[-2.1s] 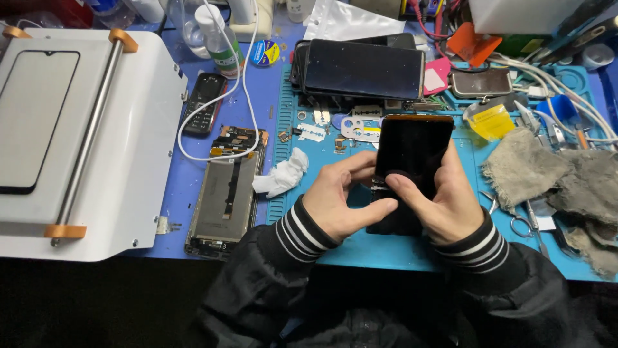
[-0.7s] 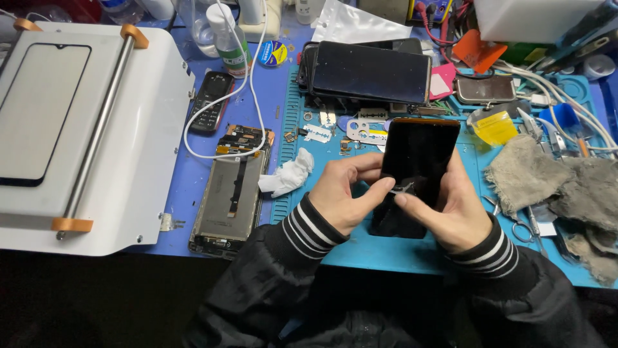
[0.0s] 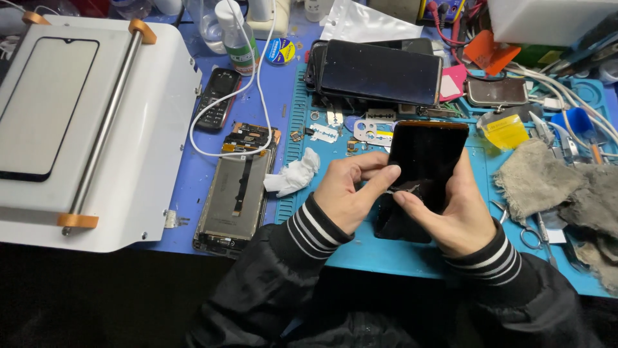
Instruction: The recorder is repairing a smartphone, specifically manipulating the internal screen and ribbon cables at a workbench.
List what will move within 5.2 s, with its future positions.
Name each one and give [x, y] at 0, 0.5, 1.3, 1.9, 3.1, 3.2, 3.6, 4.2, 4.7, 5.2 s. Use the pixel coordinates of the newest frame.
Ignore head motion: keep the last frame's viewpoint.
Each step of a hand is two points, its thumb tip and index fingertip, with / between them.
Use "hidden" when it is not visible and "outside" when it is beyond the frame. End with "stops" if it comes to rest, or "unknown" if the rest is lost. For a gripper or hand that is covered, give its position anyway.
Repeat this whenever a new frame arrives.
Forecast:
left hand: [400, 168]/[412, 170] [400, 200]/[421, 170] [406, 198]/[410, 174] [416, 186]/[408, 178] [414, 193]/[404, 179] [413, 196]/[407, 176] [404, 175]/[410, 173] [404, 182]/[409, 173] stops
right hand: [399, 193]/[423, 135] [411, 179]/[434, 140] [421, 178]/[430, 137] [420, 194]/[427, 146] [416, 183]/[418, 146] [419, 184]/[419, 143] [426, 197]/[421, 148] [421, 184]/[425, 142] [431, 191]/[423, 157] [422, 194]/[422, 149]

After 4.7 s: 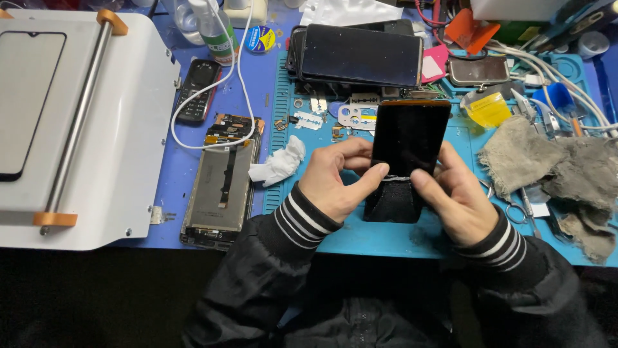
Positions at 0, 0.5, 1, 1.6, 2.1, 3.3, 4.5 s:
left hand: [387, 165]/[389, 159] [388, 168]/[393, 156] [385, 165]/[390, 158] [378, 157]/[377, 173] [378, 169]/[382, 170] [379, 159]/[386, 167] [378, 173]/[381, 172]
right hand: [416, 174]/[407, 141] [407, 178]/[405, 133] [404, 161]/[408, 127] [390, 182]/[405, 137] [390, 165]/[406, 137] [387, 177]/[410, 141] [392, 168]/[412, 135]

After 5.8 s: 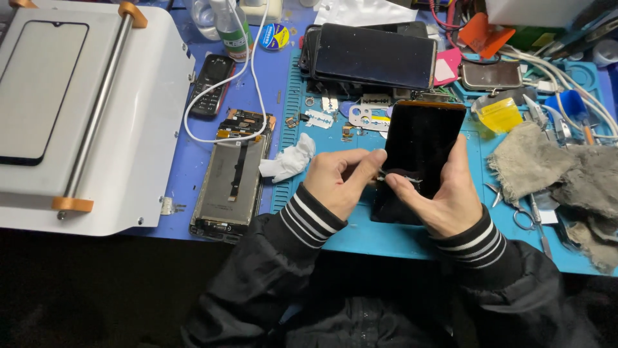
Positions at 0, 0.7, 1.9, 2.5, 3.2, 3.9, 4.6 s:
left hand: [383, 152]/[385, 173] [391, 176]/[390, 167] [390, 176]/[394, 160] [389, 162]/[390, 162] [399, 164]/[395, 164] [407, 180]/[401, 163] [399, 178]/[398, 171]
right hand: [397, 174]/[430, 137] [394, 171]/[430, 129] [404, 169]/[426, 129] [398, 179]/[422, 130] [409, 175]/[425, 123] [402, 169]/[419, 128] [403, 169]/[421, 131]

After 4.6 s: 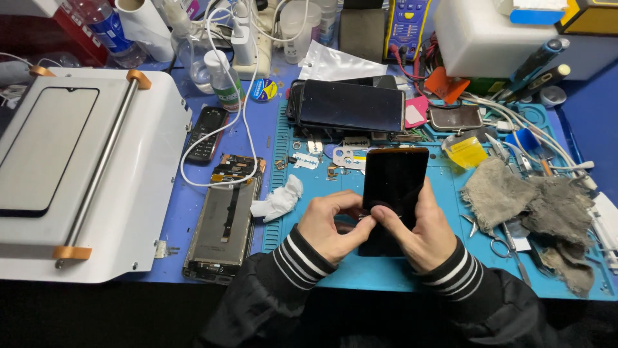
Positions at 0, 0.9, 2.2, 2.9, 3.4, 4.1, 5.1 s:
left hand: [378, 217]/[376, 211] [373, 224]/[375, 213] [373, 205]/[362, 218] [378, 220]/[365, 216] [378, 223]/[366, 215] [381, 223]/[380, 215] [381, 225]/[371, 219]
right hand: [381, 209]/[394, 174] [385, 215]/[394, 170] [390, 227]/[393, 178] [383, 219]/[389, 171] [381, 213]/[387, 178] [392, 241]/[387, 190] [399, 212]/[386, 191]

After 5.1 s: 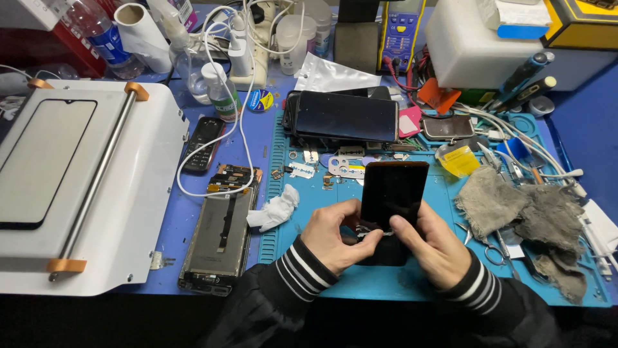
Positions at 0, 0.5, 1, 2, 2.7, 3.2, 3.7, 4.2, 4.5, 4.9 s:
right hand: [397, 220]/[383, 199] [391, 235]/[385, 194] [397, 220]/[389, 210] [398, 233]/[385, 195] [396, 232]/[383, 201] [391, 227]/[386, 204] [394, 247]/[382, 211] [391, 238]/[380, 212] [399, 220]/[384, 210] [393, 234]/[379, 217]

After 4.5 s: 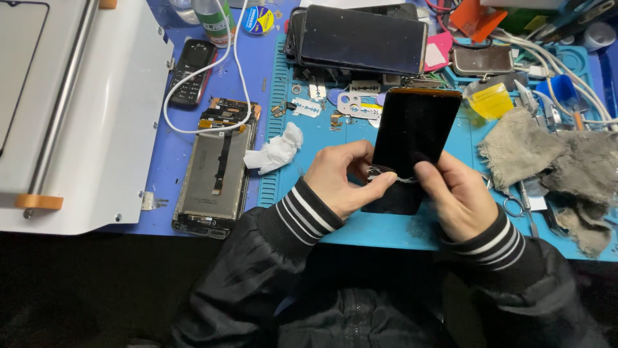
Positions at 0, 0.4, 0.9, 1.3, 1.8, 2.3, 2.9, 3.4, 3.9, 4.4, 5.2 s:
black smartphone display panel: [410, 150] [413, 151] [409, 148] [413, 150] [414, 148] [413, 152] [419, 151] [427, 149] [415, 150] [418, 153] [420, 152]
left hand: [390, 175]/[376, 170] [390, 176]/[374, 171] [392, 173]/[376, 174] [393, 176]/[381, 178] [386, 179]/[387, 163] [380, 165]/[381, 161] [395, 156]/[387, 168] [397, 175]/[397, 159] [394, 165]/[380, 173] [389, 178]/[390, 172] [403, 183]/[390, 177]
right hand: [421, 164]/[404, 153] [411, 179]/[397, 160] [411, 173]/[404, 164] [414, 190]/[404, 169] [404, 168]/[420, 146] [403, 163]/[420, 147] [392, 175]/[418, 144] [407, 160]/[426, 131] [393, 187]/[414, 148] [405, 172]/[420, 139] [406, 169]/[418, 135]

